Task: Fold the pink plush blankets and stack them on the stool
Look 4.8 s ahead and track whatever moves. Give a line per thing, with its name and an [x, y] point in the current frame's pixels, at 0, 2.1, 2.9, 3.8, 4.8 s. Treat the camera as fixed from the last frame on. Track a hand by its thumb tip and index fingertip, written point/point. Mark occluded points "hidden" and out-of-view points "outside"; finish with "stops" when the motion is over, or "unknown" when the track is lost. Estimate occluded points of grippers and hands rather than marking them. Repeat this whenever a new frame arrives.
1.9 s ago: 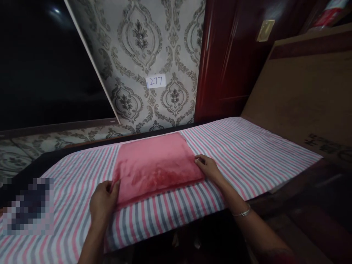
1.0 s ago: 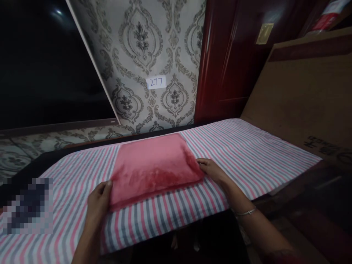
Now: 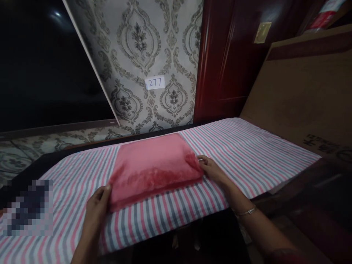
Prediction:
left hand: [113, 185]/[113, 192] [126, 143]/[122, 146] [124, 165]/[124, 168] [116, 194]/[115, 194] [109, 177]/[109, 171]
right hand: [197, 163]/[196, 163] [176, 139]/[177, 135] [184, 157]/[182, 151] [195, 165]/[194, 164] [194, 157]/[191, 152]

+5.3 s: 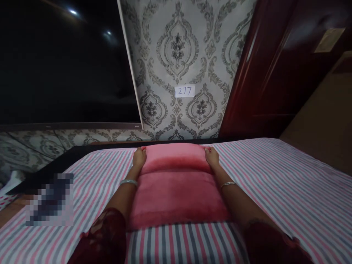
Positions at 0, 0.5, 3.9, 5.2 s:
left hand: [144, 149]/[146, 148] [146, 147]/[144, 149] [128, 205]/[131, 209] [135, 184]/[140, 178]
right hand: [205, 148]/[203, 147] [206, 145]/[205, 144] [221, 196]/[218, 193] [211, 170]/[209, 174]

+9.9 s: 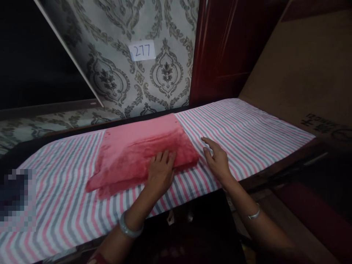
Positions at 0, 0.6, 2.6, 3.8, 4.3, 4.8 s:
pink plush blanket: [143, 153] [148, 152] [151, 154] [139, 154] [135, 146] [153, 155]
left hand: [172, 168]/[175, 154] [102, 193]/[114, 170] [107, 161]/[108, 156] [105, 130]/[108, 132] unknown
right hand: [204, 148]/[199, 139] [193, 162]/[180, 153] [178, 145]/[182, 137] [174, 137]/[174, 134] [173, 135]/[174, 120] [191, 142]/[196, 134]

